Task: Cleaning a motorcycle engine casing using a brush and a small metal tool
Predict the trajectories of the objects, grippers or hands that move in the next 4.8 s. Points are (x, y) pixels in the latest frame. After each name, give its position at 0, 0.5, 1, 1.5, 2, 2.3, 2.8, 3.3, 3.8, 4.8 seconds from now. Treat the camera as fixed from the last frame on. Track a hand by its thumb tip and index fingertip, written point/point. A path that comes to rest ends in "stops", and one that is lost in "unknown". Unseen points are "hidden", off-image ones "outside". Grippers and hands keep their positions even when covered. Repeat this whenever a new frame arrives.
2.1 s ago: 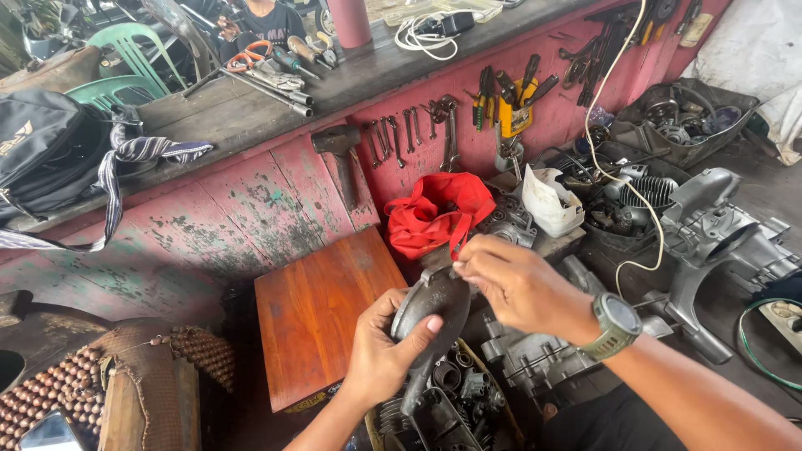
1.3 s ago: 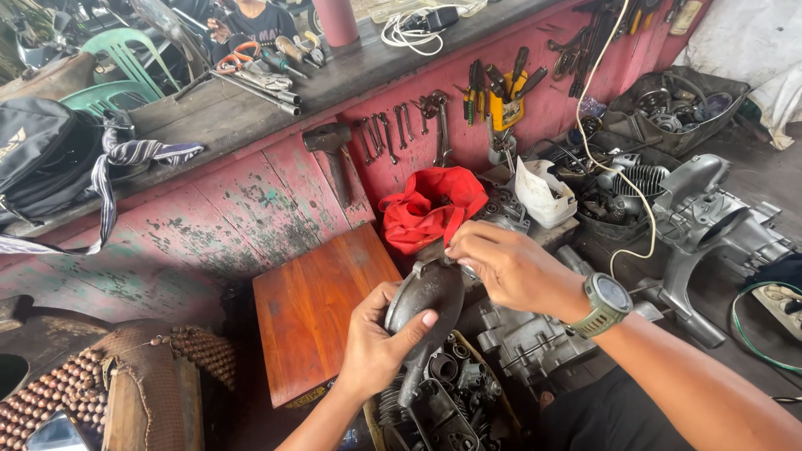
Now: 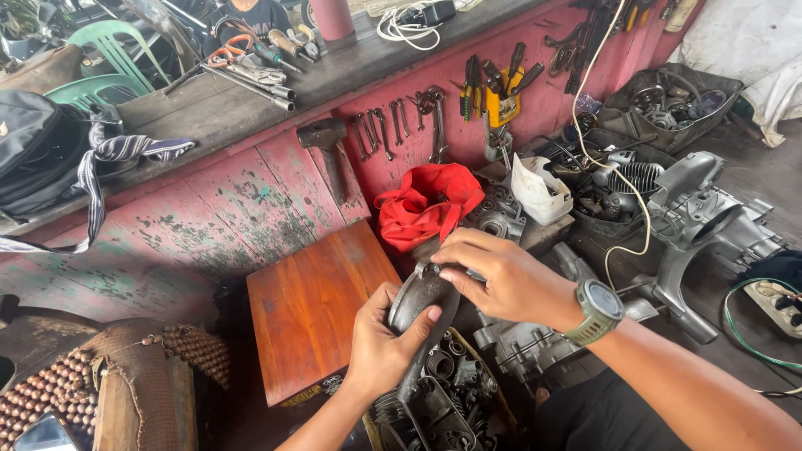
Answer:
left hand: (436, 311)/(412, 316) (437, 313)/(411, 318) (433, 312)/(405, 319) (434, 314)/(408, 319) (435, 317)/(401, 327) (431, 321)/(397, 332) (433, 322)/(402, 329) stops
right hand: (443, 274)/(433, 263) (445, 270)/(431, 263) (447, 272)/(435, 263) (454, 271)/(442, 262) (442, 277)/(430, 269) (440, 280)/(425, 271) (442, 285)/(428, 274) (445, 283)/(430, 269) (448, 259)/(437, 248) (438, 275)/(431, 272)

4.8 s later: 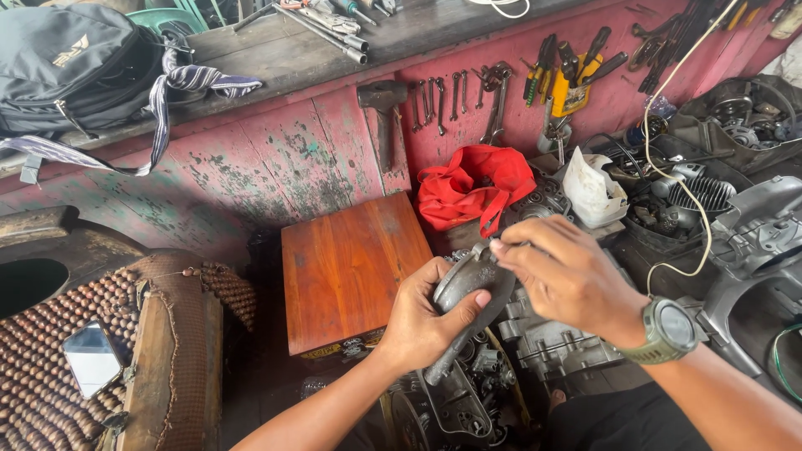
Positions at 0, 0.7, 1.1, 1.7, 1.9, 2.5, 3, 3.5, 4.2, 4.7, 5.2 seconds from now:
small brush with blue handle: (493, 252) (499, 244) (503, 240) (513, 231) (543, 250) (554, 197) (540, 223) (551, 223) (541, 232) (530, 237) (529, 233)
left hand: (485, 297)/(451, 300) (485, 304)/(464, 301) (484, 299)/(458, 300) (484, 300)/(461, 299) (485, 301)/(461, 302) (462, 292)/(438, 294) (470, 305)/(438, 303) (481, 314)/(444, 314) (498, 322)/(470, 329) stops
right hand: (505, 256)/(498, 252) (495, 272)/(493, 273) (518, 251)/(519, 242) (525, 237)/(522, 233) (500, 269)/(509, 272) (562, 211)/(565, 194) (559, 235)/(555, 224) (563, 233)/(580, 240) (550, 241)/(567, 244) (536, 247)/(552, 250) (543, 244)/(549, 244)

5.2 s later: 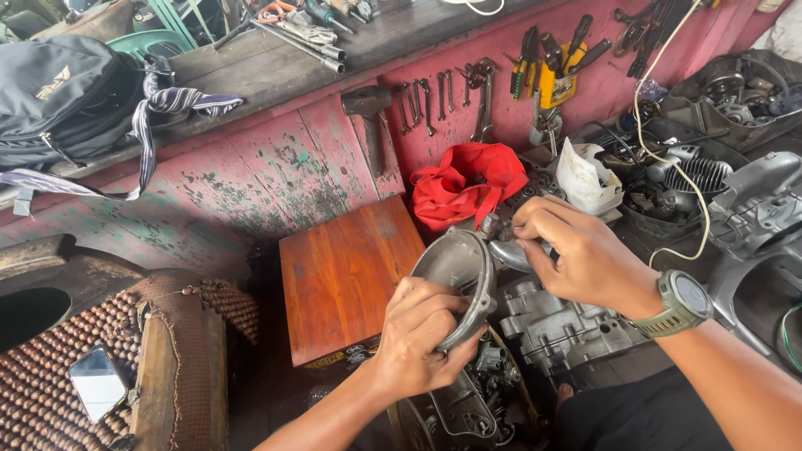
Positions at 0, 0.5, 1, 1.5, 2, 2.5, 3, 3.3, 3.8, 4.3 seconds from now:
grey metal engine cover: (456, 281) (462, 284) (465, 289) (467, 293) (481, 299) (475, 306) (473, 302) (469, 309) (472, 332) (472, 345)
small brush with blue handle: (510, 231) (515, 238) (510, 228) (537, 227) (512, 219) (493, 238) (504, 257) (510, 276) (522, 301) (526, 309)
left hand: (482, 321)/(457, 331) (476, 323)/(438, 326) (481, 328)/(444, 331) (484, 336)/(443, 335) (495, 358)/(471, 331) (501, 374)/(469, 245) (500, 352)/(468, 249) (491, 370)/(478, 259) (474, 405)/(491, 277) (460, 407)/(495, 291)
right hand: (525, 241)/(530, 240) (526, 252)/(534, 245) (525, 236)/(531, 234) (534, 217)/(540, 215) (516, 234)/(527, 223) (496, 250)/(499, 228) (477, 254)/(523, 258) (488, 279)/(526, 277) (501, 276)/(532, 294) (500, 287)/(532, 300)

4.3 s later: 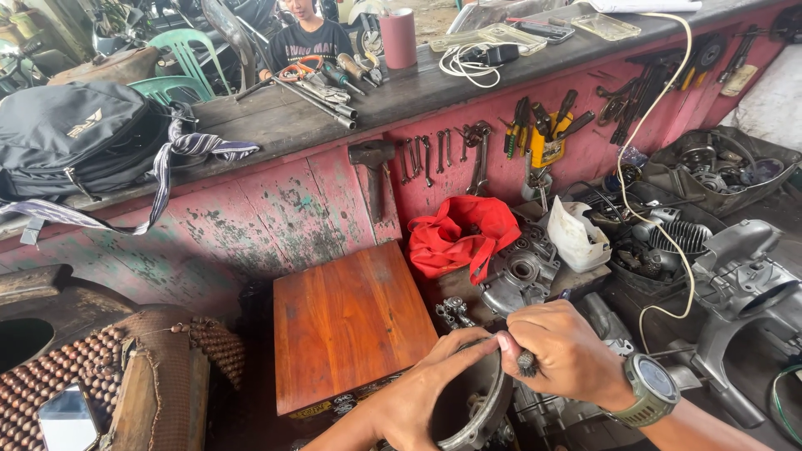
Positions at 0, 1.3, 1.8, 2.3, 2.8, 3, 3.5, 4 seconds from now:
grey metal engine cover: (474, 396) (473, 349) (470, 341) (470, 346) (467, 348) (469, 345) (468, 340) (460, 337)
small brush with blue handle: (526, 361) (498, 300) (526, 293) (522, 274) (488, 298) (519, 288) (501, 288) (488, 308)
left hand: outside/(496, 342) (489, 407)/(474, 294) (495, 400)/(463, 288) (494, 399)/(464, 285) (492, 398)/(464, 288) (488, 402)/(465, 288) (482, 391)/(463, 285) (466, 386)/(458, 282)
right hand: (501, 338)/(532, 352) (510, 302)/(514, 293) (525, 301)/(525, 292) (517, 281)/(528, 276) (499, 307)/(506, 300) (517, 293)/(520, 297) (505, 295)/(513, 292) (495, 316)/(495, 314)

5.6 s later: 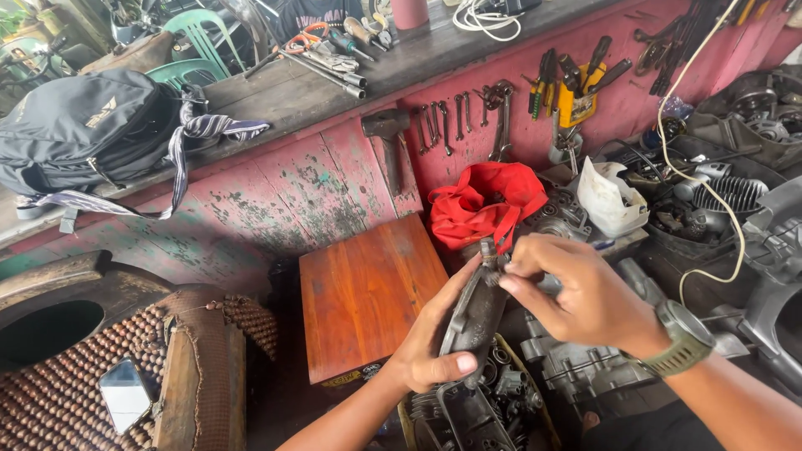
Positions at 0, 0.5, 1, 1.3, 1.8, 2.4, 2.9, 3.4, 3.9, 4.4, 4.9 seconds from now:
grey metal engine cover: (475, 313) (468, 313) (467, 311) (471, 313) (473, 319) (465, 326) (422, 351) (366, 366) (407, 347) (418, 330) (400, 324)
small brush with blue handle: (501, 271) (513, 257) (509, 249) (497, 256) (497, 263) (520, 242) (450, 259) (400, 266) (431, 252) (448, 250) (445, 276)
left hand: (470, 362)/(482, 256) (437, 329)/(486, 263) (430, 320)/(478, 271) (439, 322)/(492, 282) (451, 314)/(491, 303) (450, 320)/(494, 266) (408, 335)/(440, 277) (344, 356)/(386, 289) (382, 320)/(433, 296) (385, 283)/(446, 286) (383, 269)/(420, 310)
right hand: (507, 281)/(525, 284) (519, 265)/(528, 258) (528, 256)/(531, 239) (511, 264)/(507, 252) (505, 268)/(501, 275) (509, 299)/(491, 295) (458, 312)/(440, 306) (408, 307)/(391, 314) (429, 302)/(409, 304) (441, 289)/(413, 288) (412, 334)/(407, 330)

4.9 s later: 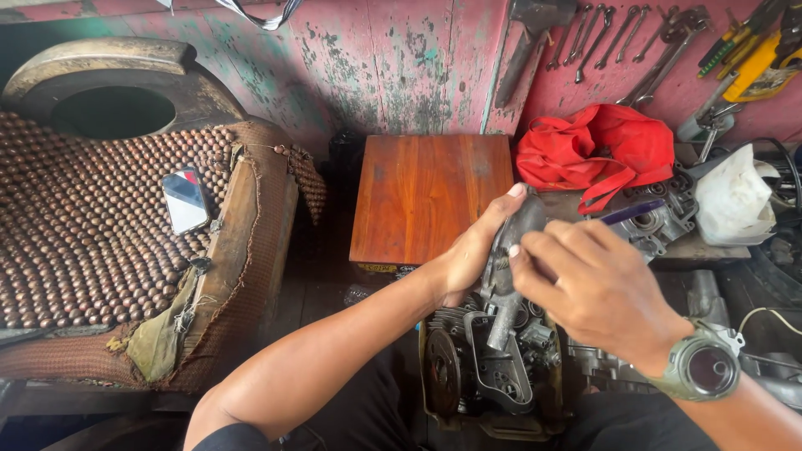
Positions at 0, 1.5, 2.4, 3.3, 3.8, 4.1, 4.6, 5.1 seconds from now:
grey metal engine cover: (513, 251) (518, 242) (516, 242) (519, 238) (510, 227) (512, 222) (571, 270) (565, 267)
small brush with blue handle: (601, 220) (527, 266) (616, 248) (554, 273) (580, 243) (604, 273) (623, 263) (636, 233)
left hand: (520, 183)/(540, 245) (508, 173)/(530, 242) (495, 173)/(520, 240) (498, 170)/(523, 249) (466, 167)/(536, 219) (460, 169)/(543, 215) (581, 306)/(591, 220) (558, 270)/(556, 248)
right hand: (528, 267)/(520, 260) (550, 271)/(536, 266) (544, 288)/(548, 289) (570, 273)/(570, 272) (590, 253)/(583, 238) (560, 275)/(562, 241) (593, 267)/(583, 238) (648, 244)/(643, 229)

